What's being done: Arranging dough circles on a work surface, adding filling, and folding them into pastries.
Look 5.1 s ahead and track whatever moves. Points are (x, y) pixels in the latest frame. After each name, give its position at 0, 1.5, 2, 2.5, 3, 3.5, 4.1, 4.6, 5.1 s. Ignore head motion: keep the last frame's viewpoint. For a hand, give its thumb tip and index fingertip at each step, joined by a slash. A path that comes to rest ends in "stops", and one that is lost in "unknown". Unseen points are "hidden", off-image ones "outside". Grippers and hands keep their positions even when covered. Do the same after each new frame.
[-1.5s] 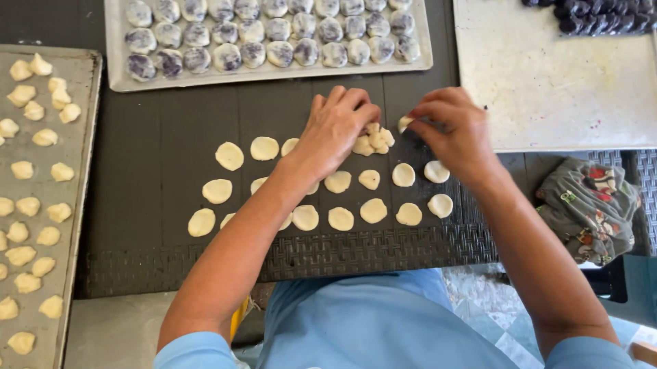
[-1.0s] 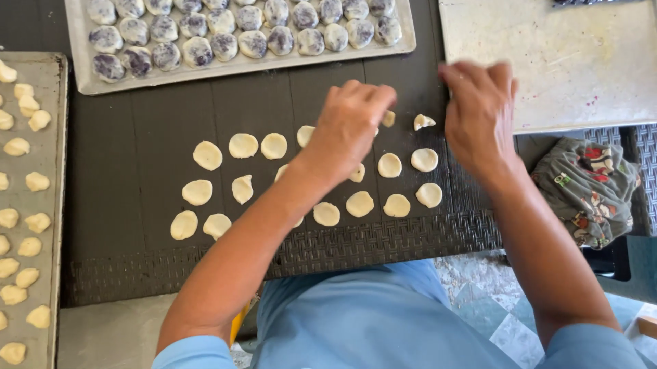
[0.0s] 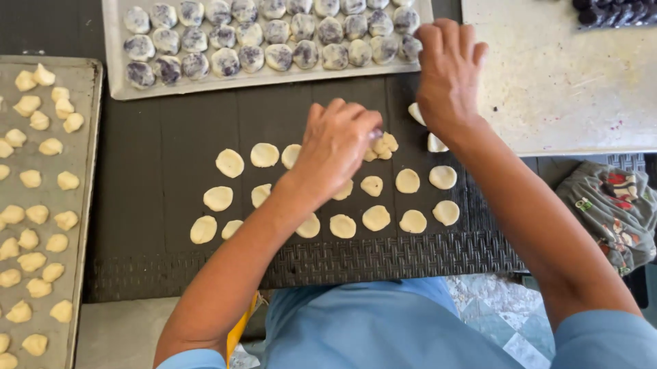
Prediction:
pale dough piece: hidden (365, 151) (365, 151) (371, 150) (367, 149) (359, 142) (313, 144) (275, 176) (306, 114)
pale dough piece: hidden hidden hidden hidden hidden hidden (370, 140) (394, 147) (394, 147)
left hand: (371, 134)/(375, 125) (344, 101)/(351, 79) (336, 108)/(330, 88) (358, 148)/(359, 134) (365, 151)/(364, 144) (360, 136)/(361, 138) (301, 146)/(308, 137) (256, 174)/(260, 162) (302, 109)/(299, 110)
right hand: (440, 69)/(414, 43) (390, 38)/(362, 10) (346, 41)/outside (379, 120)/(381, 113) (404, 149)/(402, 137) (402, 83)/(389, 73) (370, 144)/(371, 136) (392, 114)/(374, 103) (359, 76)/(333, 58)

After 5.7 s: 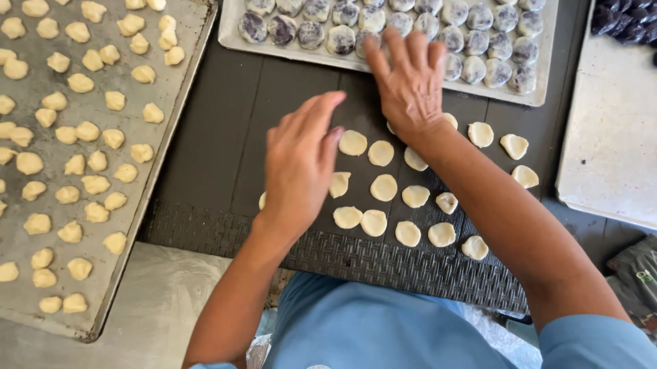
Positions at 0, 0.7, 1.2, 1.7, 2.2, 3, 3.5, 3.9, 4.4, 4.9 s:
purple filling ball: hidden hidden hidden hidden hidden hidden (572, 50) (342, 117) (331, 131) (331, 131)
purple filling ball: hidden hidden hidden hidden hidden hidden (627, 57) (446, 105) (429, 123) (412, 140)
left hand: (336, 130)/(342, 99) (230, 197)/(230, 178) (249, 189)/(243, 173) (512, 104)/(544, 85) (601, 39)/(635, 15) (595, 61)/(620, 35) (608, 36)/(606, 32) (375, 138)/(395, 113) (610, 61)/outside (643, 69)/outside
right hand: (393, 66)/(371, 37) (329, 125)/(290, 93) (407, 159)/(399, 129) (611, 181)/(617, 170) outside outside/(650, 36) (635, 51)/(636, 51) (462, 126)/(461, 101) outside outside

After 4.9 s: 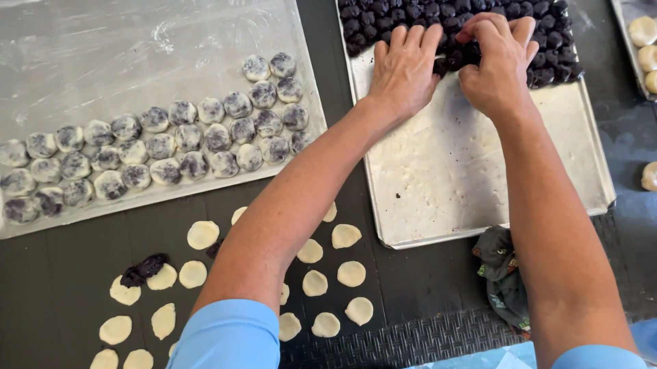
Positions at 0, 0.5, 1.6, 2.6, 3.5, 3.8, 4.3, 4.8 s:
purple filling ball: (154, 264) (154, 264) (154, 264) (154, 264) (154, 264) (154, 264) (150, 271) (152, 279)
purple filling ball: hidden hidden outside (115, 328) stops
purple filling ball: hidden hidden hidden (137, 362) (150, 328) stops
purple filling ball: hidden hidden hidden hidden (189, 331) (179, 352) stops
left hand: (431, 74)/(436, 43) (432, 92)/(427, 70) outside outside outside (85, 366)/(73, 354) (131, 278)/(123, 273) (109, 300)/(104, 304)
right hand: (481, 76)/(463, 43) (457, 89)/(444, 61) unknown

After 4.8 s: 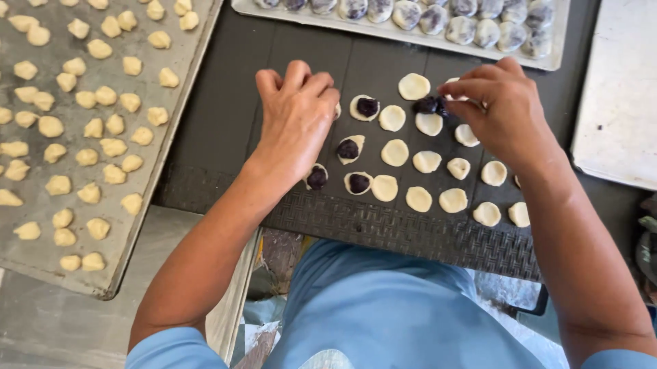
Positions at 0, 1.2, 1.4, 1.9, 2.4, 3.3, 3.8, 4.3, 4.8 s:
purple filling ball: (442, 105) (415, 91) stops
purple filling ball: hidden hidden hidden hidden hidden hidden outside (464, 79) (456, 90)
purple filling ball: hidden hidden hidden hidden hidden outside outside (508, 87) (495, 100)
purple filling ball: hidden hidden hidden hidden hidden hidden outside (532, 88) (548, 93)
left hand: (336, 103)/(334, 104) (411, 115)/(422, 85) (516, 48)/(529, 29) outside outside outside outside (463, 91)/(469, 78) (435, 106)/(454, 79)
right hand: (444, 102)/(439, 86) (586, 64)/(586, 38) outside outside outside outside outside (502, 90)/(510, 79) (527, 108)/(529, 82)

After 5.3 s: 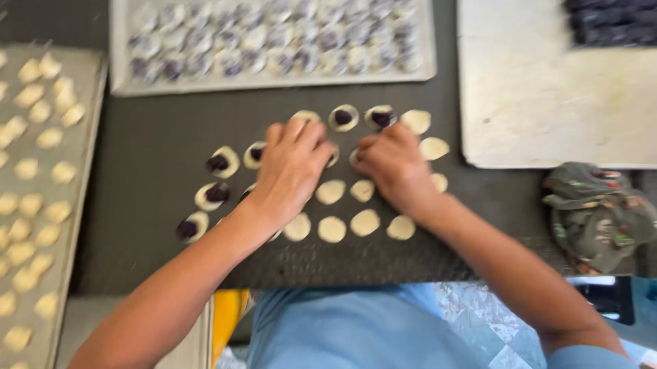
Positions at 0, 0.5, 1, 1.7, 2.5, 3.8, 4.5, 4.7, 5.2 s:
purple filling ball: hidden hidden hidden (331, 105) (299, 190) stops
purple filling ball: hidden hidden outside (463, 53) (328, 189) stops
purple filling ball: hidden hidden hidden hidden hidden hidden hidden (505, 14) (462, 68)
purple filling ball: hidden hidden hidden hidden hidden hidden (522, 14) (522, 23) (462, 141)
left hand: (334, 159)/(326, 155) outside outside (339, 110)/(342, 88) (284, 203)/(284, 179) outside (516, 1)/outside (508, 28)/(505, 20) (409, 120)/(424, 118)
right hand: (352, 165)/(360, 157) outside outside (475, 41)/(461, 35) (335, 180)/(333, 170) outside (518, 20)/(526, 8) (520, 39)/(521, 23) (460, 152)/(467, 127)

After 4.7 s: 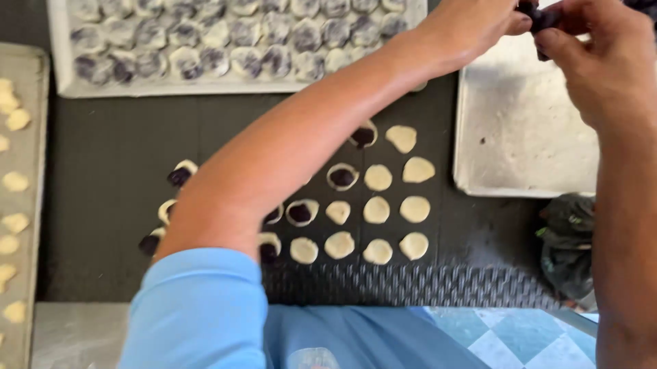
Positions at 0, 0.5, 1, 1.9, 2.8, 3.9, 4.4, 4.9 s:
purple filling ball: (526, 8) (465, 76) (408, 138) stops
purple filling ball: (545, 19) (454, 168) (414, 172) (419, 168) stops
purple filling ball: hidden (478, 171) (443, 167) (335, 212) hidden (338, 207) stops
purple filling ball: hidden hidden hidden hidden hidden (538, 50) (371, 231) (378, 239)
left hand: (526, 29)/(523, 18) (397, 134)/(414, 136) (394, 172)/(401, 162) (280, 187)/(285, 178) outside unknown
right hand: (539, 41)/(544, 22) (449, 182)/(460, 157) (416, 182)/(417, 161) (340, 219)/(335, 205) outside (545, 58)/(539, 47) (378, 223)/(379, 211) (481, 199)/(483, 174)

